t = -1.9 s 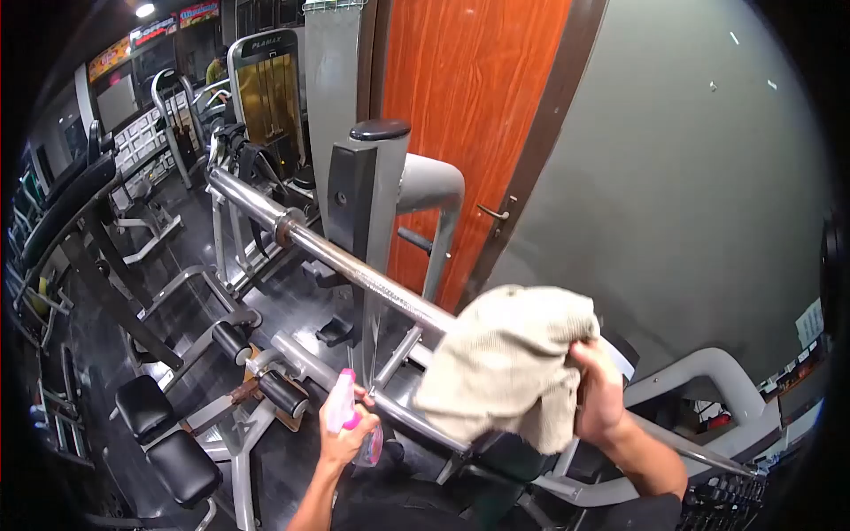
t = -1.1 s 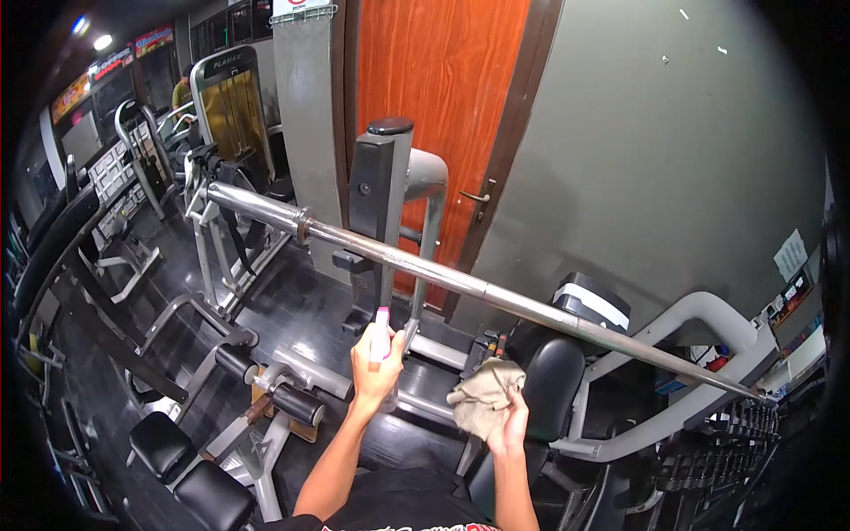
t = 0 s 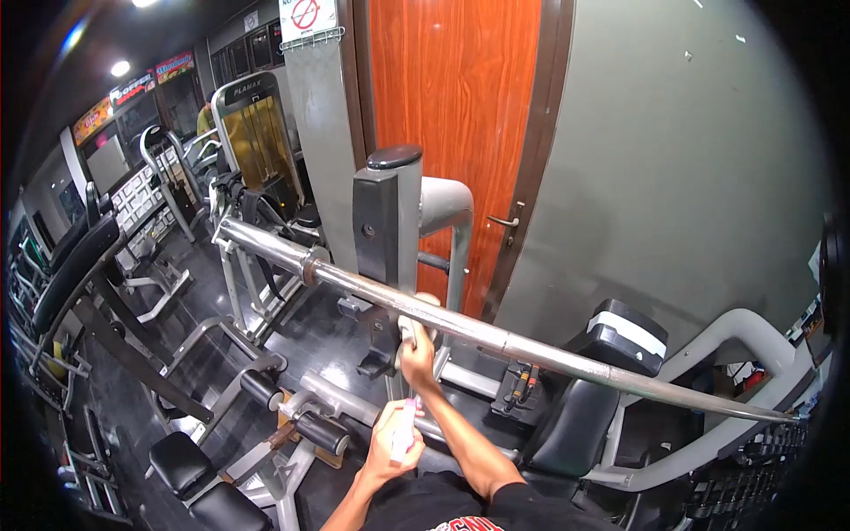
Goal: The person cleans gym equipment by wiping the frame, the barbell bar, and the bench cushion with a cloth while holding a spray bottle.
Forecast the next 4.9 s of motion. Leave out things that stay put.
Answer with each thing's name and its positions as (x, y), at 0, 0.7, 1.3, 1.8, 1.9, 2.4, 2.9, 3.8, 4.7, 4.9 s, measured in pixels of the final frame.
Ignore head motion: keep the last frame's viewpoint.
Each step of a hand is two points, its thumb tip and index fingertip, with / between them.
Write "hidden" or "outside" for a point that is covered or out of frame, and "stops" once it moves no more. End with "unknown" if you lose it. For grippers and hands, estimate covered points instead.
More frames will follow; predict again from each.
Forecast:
beige cleaning cloth: (413, 325) (429, 272) (423, 264) (444, 270) (455, 217) (445, 232) (414, 378) (404, 339) (366, 342) (384, 349)
pink and white spray bottle: (404, 433) (403, 443) (399, 443) (393, 445) (391, 444) (388, 436) (384, 449) (370, 458) stops
left hand: (418, 437)/(419, 417) (419, 448)/(421, 431) (417, 449)/(418, 430) (411, 451)/(412, 433) (410, 449)/(410, 431) (405, 441)/(404, 426) (403, 450)/(399, 431) (384, 456)/(379, 435) (390, 451)/(383, 434) (389, 451)/(383, 434)
right hand: (407, 339)/(409, 315) (413, 299)/(414, 289) (426, 249)/(418, 241) (458, 264)/(458, 253) (437, 255)/(441, 228) (432, 254)/(439, 229) (424, 377)/(423, 364) (398, 368)/(394, 343) (366, 363)/(359, 346) (384, 370)/(378, 354)

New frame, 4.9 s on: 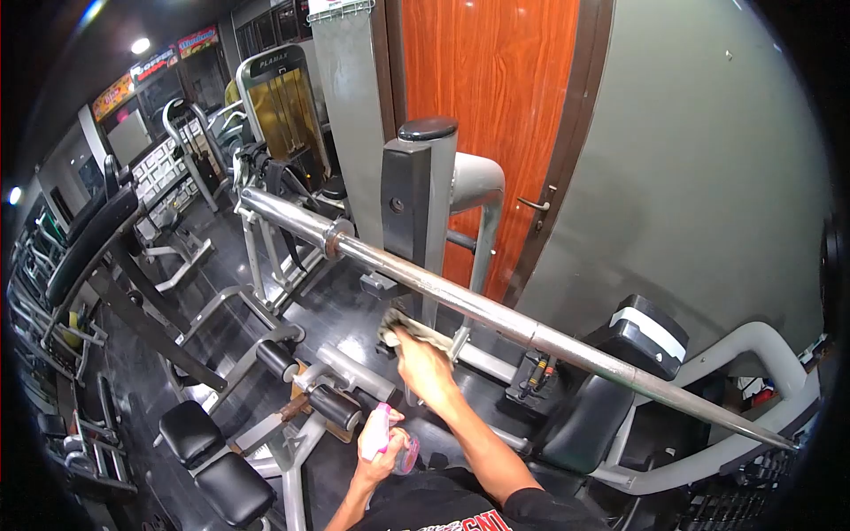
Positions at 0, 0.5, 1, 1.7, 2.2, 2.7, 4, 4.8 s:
beige cleaning cloth: (405, 328) (436, 283) (432, 362) (434, 328) (475, 231) (458, 234) (440, 280) (446, 262)
pink and white spray bottle: (384, 437) (403, 428) (406, 427) (395, 426) (392, 433) (388, 433) (404, 417) (395, 429)
left hand: (401, 434)/(397, 416) (424, 427)/(421, 413) (425, 425)/(424, 410) (414, 423)/(409, 408) (412, 429)/(406, 415) (408, 429)/(403, 415) (423, 415)/(420, 400) (416, 426)/(412, 409)
right hand: (403, 350)/(398, 333) (422, 327)/(416, 293) (445, 360)/(441, 347) (435, 326)/(439, 311) (498, 234)/(503, 221) (467, 232)/(468, 226) (423, 328)/(424, 301) (419, 322)/(420, 297)

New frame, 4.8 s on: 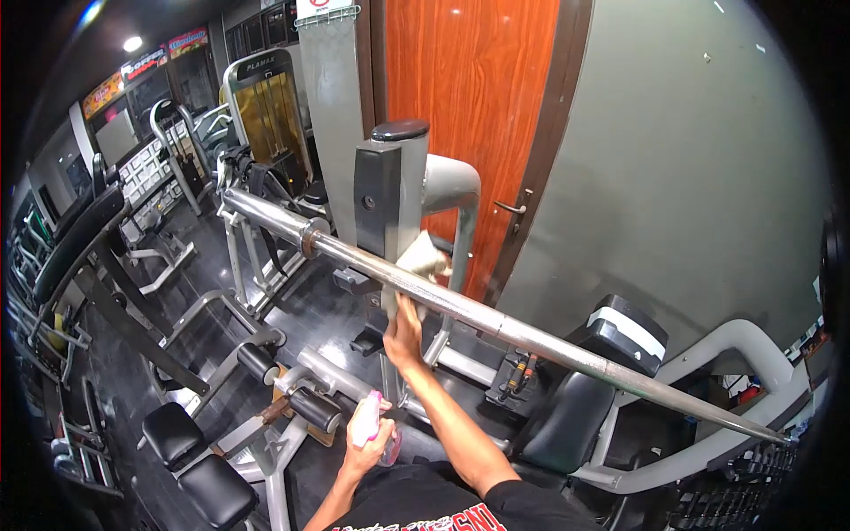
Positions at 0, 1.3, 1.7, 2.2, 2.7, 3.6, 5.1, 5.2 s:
beige cleaning cloth: (420, 262) (444, 257) (414, 330) (439, 201) (440, 278) (480, 167) (411, 317) (416, 326)
pink and white spray bottle: (371, 425) (370, 428) (371, 429) (373, 436) (374, 426) (361, 420) (381, 412) (384, 409)
left hand: (391, 422)/(387, 405) (390, 429)/(387, 411) (391, 431)/(388, 416) (397, 441)/(396, 425) (396, 427)/(394, 411) (381, 418)/(377, 402) (401, 412)/(400, 395) (406, 411)/(406, 395)
right hand: (393, 319)/(394, 296) (423, 291)/(426, 278) (404, 347)/(407, 331) (411, 264)/(409, 232) (447, 285)/(448, 273) (453, 204)/(460, 179) (409, 330)/(407, 312) (410, 340)/(407, 324)

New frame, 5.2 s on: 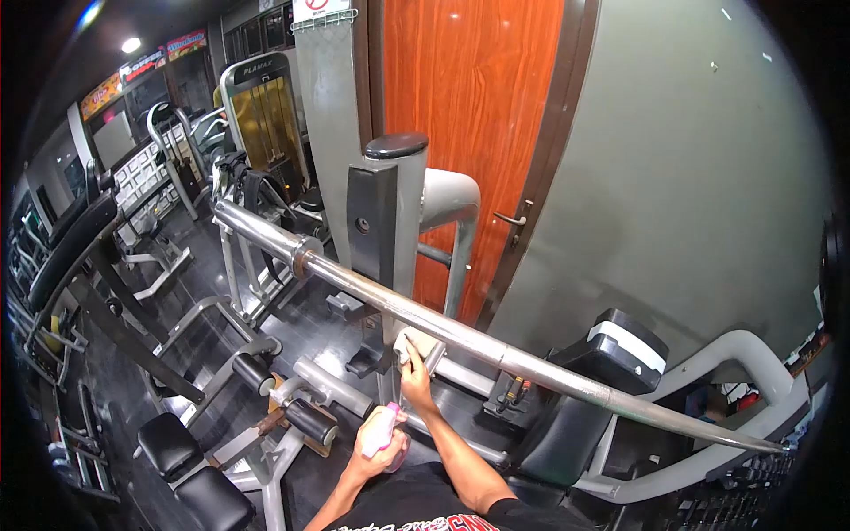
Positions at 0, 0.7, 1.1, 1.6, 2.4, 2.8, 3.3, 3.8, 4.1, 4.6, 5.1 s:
beige cleaning cloth: (413, 344) (427, 255) (415, 358) (414, 371) (408, 315) (410, 363) (397, 376) (420, 273) (417, 295) (426, 309) (396, 342)
pink and white spray bottle: (381, 433) (378, 440) (390, 430) (378, 437) (369, 443) (370, 439) (370, 434) (364, 435) (368, 434) (358, 445) (367, 450)
left hand: (403, 435)/(403, 419) (400, 443)/(398, 426) (410, 435)/(412, 419) (399, 441)/(399, 425) (388, 446)/(387, 431) (389, 441)/(390, 425) (388, 435)/(387, 419) (382, 433)/(380, 417) (386, 435)/(384, 419) (372, 445)/(371, 430) (384, 450)/(382, 436)
right hand: (407, 359)/(404, 342) (420, 276)/(421, 261) (407, 372)/(403, 357) (432, 357)/(423, 349) (398, 333)/(406, 309) (414, 367)/(417, 353) (401, 389)/(404, 369) (403, 299)/(414, 285) (417, 299)/(421, 286) (408, 336)/(416, 315) (394, 363)/(398, 339)

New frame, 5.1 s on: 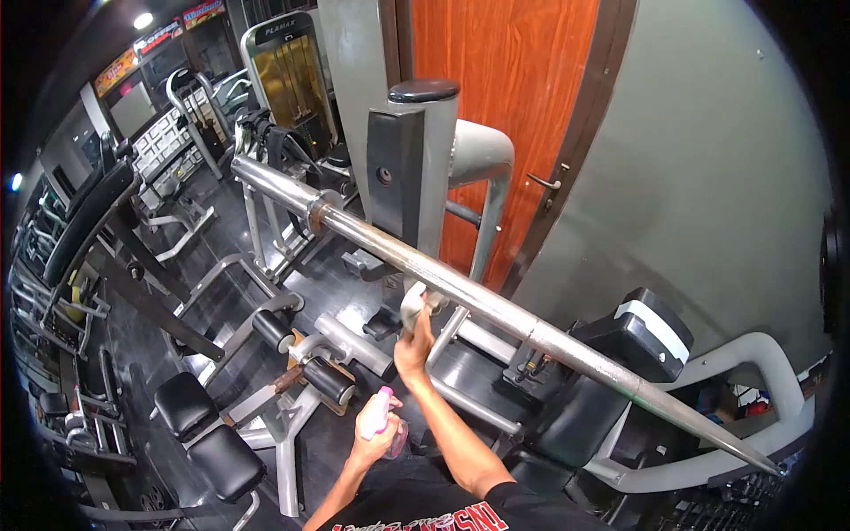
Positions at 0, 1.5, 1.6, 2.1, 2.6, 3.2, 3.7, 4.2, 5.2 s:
beige cleaning cloth: (418, 304) (498, 440) (496, 448) (494, 467) (485, 377) (423, 348) (428, 313) (425, 305) (434, 265)
pink and white spray bottle: (380, 417) (381, 434) (381, 438) (391, 451) (397, 443) (374, 448) (369, 446) (374, 444) (377, 443)
left hand: (397, 417)/(396, 403) (400, 427)/(397, 426) (400, 430)/(396, 430) (403, 446)/(399, 447) (417, 443)/(413, 435) (397, 442)/(394, 434) (389, 439)/(386, 430) (393, 436)/(391, 428) (395, 436)/(393, 426)
right hand: (414, 326)/(420, 301) (508, 439)/(507, 429) (505, 447)/(507, 435) (508, 463)/(508, 451) (497, 376)/(500, 361) (419, 354)/(418, 344) (416, 341)/(417, 321) (412, 339)/(410, 313) (416, 298)/(420, 277)

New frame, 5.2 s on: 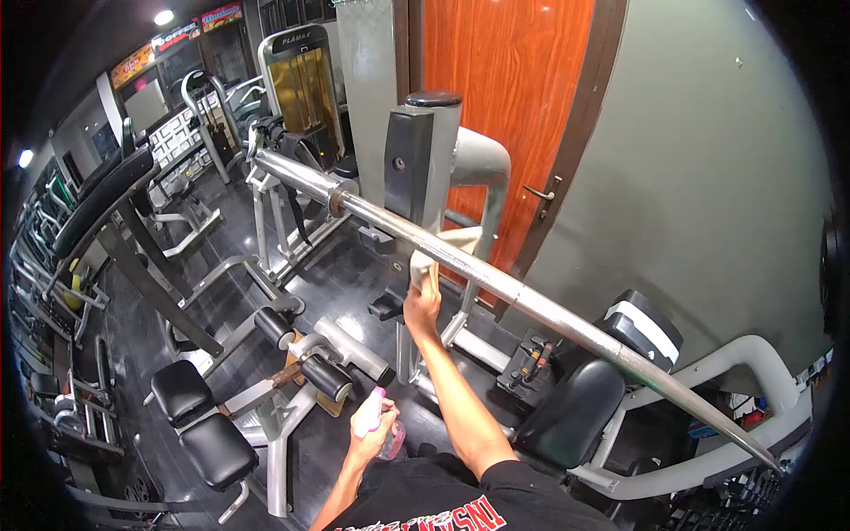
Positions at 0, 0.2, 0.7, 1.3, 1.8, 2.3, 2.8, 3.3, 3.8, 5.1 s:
beige cleaning cloth: (436, 255) (422, 318) (455, 211) (450, 212) (437, 314) (419, 321) (436, 256) (438, 313) (445, 242) (425, 319)
pink and white spray bottle: (375, 419) (372, 416) (369, 411) (384, 407) (386, 401) (382, 407) (380, 408) (386, 405) hidden (385, 398)
left hand: (392, 413)/(391, 404) (388, 408)/(384, 396) (383, 403)/(379, 392) (398, 399)/(396, 388) (399, 394)/(396, 383) (398, 401)/(395, 388) (398, 401)/(394, 389) (405, 399)/(403, 389) unknown
right hand: (418, 284)/(422, 265) (416, 325)/(421, 311) (453, 225)/(454, 213) (426, 263)/(427, 239) (458, 306)/(449, 301) (424, 333)/(418, 317) (423, 294)/(417, 270) (448, 325)/(446, 314) (424, 277)/(428, 254) (421, 342)/(417, 321)

